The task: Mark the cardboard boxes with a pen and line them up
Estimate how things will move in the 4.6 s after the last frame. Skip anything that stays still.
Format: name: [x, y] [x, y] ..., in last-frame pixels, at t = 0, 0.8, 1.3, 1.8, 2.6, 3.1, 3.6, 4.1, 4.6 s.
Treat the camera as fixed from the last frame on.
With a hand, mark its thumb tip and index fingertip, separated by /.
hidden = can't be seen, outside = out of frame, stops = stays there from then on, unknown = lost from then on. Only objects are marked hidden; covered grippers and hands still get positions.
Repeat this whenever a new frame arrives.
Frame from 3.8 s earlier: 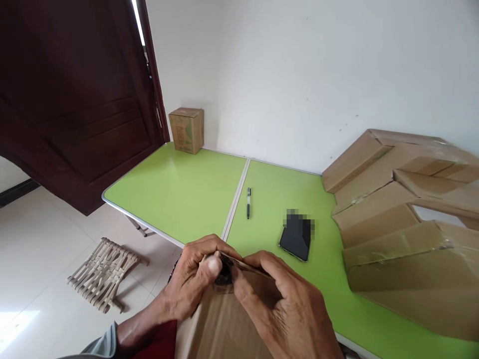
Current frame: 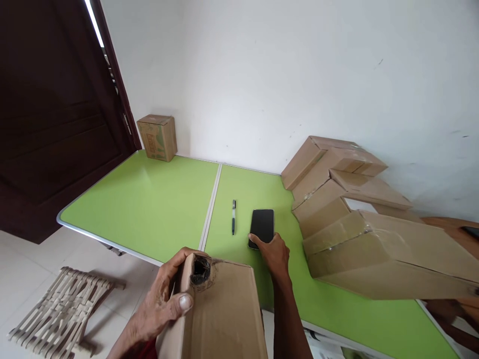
plain cardboard box: [217, 309] hidden hidden [201, 349] [171, 308] [154, 305] [165, 258] [158, 204] [149, 195]
black smartphone: [262, 227] hidden hidden hidden [258, 238] stops
left hand: [187, 300]/[202, 261] [199, 315]/[216, 270] [191, 307]/[210, 269] [176, 299]/[198, 261] [169, 294]/[192, 258] [157, 291]/[185, 253] [148, 261]/[150, 236] [158, 225]/[148, 206] [162, 222]/[138, 199]

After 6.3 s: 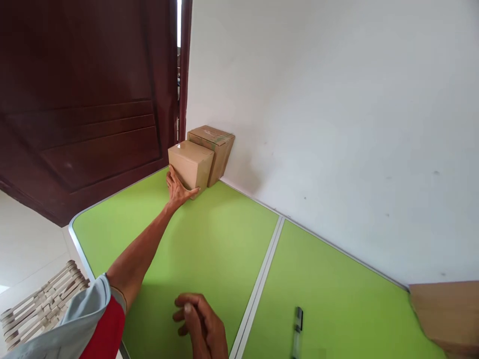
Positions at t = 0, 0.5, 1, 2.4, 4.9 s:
left hand: [198, 190]/[170, 166] [219, 230]/[192, 204] unknown
right hand: [191, 299]/[177, 305] outside unknown

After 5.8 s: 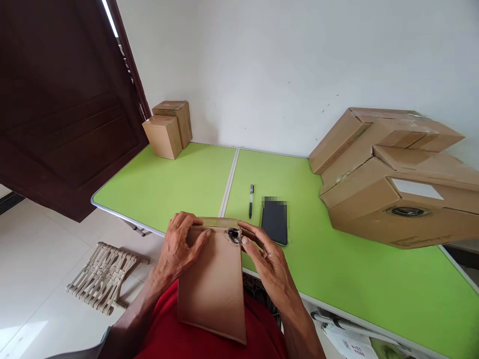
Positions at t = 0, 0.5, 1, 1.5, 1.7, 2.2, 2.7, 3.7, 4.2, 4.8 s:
plain taped cardboard box: [212, 279] [218, 273] [213, 275] [211, 274] [211, 275] [211, 275] [212, 275] [212, 275] [213, 275] [202, 279]
black and clear pen: [251, 201] [251, 201] [251, 201] [245, 197] [291, 217] [285, 249] [278, 197] [242, 205] stops
black smartphone: [275, 220] [275, 220] [275, 220] [275, 220] [275, 220] [275, 220] [275, 220] [274, 215] [290, 233] [241, 265]
left hand: [205, 229]/[204, 227] [230, 234]/[221, 233] [223, 242]/[222, 230] [216, 248]/[224, 225] [217, 250]/[224, 225] [218, 248]/[223, 225] [218, 247]/[223, 225] [219, 246]/[222, 226] stops
right hand: [243, 234]/[235, 223] [242, 237]/[236, 226] [246, 211]/[247, 214] [242, 205]/[245, 211] [261, 212]/[259, 216] [244, 237]/[239, 236] [253, 207]/[253, 212] [260, 223]/[282, 224] [286, 243]/[278, 234] [272, 265]/[224, 263]

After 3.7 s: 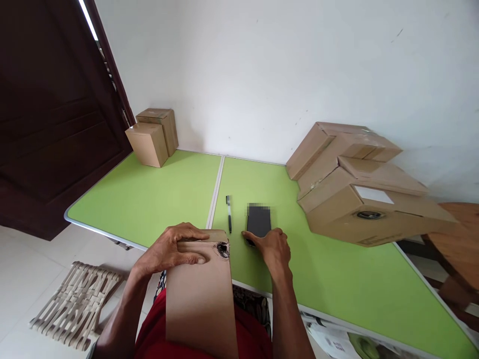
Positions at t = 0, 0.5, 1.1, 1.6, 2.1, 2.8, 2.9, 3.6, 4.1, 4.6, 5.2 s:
plain taped cardboard box: [201, 294] [200, 294] [189, 301] [192, 301] [201, 295] [195, 293] [197, 291] [155, 223] [150, 209] [135, 167] [137, 154]
black smartphone: [258, 223] [273, 245] [228, 287] [237, 285] [262, 219] [254, 224] stops
left hand: [206, 261]/[209, 239] [207, 261]/[211, 238] [208, 260]/[211, 241] [207, 262]/[211, 239] [205, 260]/[210, 238] [164, 233]/[187, 221] [153, 239]/[179, 222] [150, 244]/[119, 219] unknown
right hand: [246, 231]/[266, 231] [271, 253]/[263, 243] [259, 280]/[212, 281] [271, 281]/[222, 282] [273, 213]/[262, 219] [259, 228]/[260, 232] [260, 232]/[263, 233] [189, 217]/[185, 202] [181, 194]/[169, 199] [173, 208]/[170, 201] [195, 241]/[192, 246]

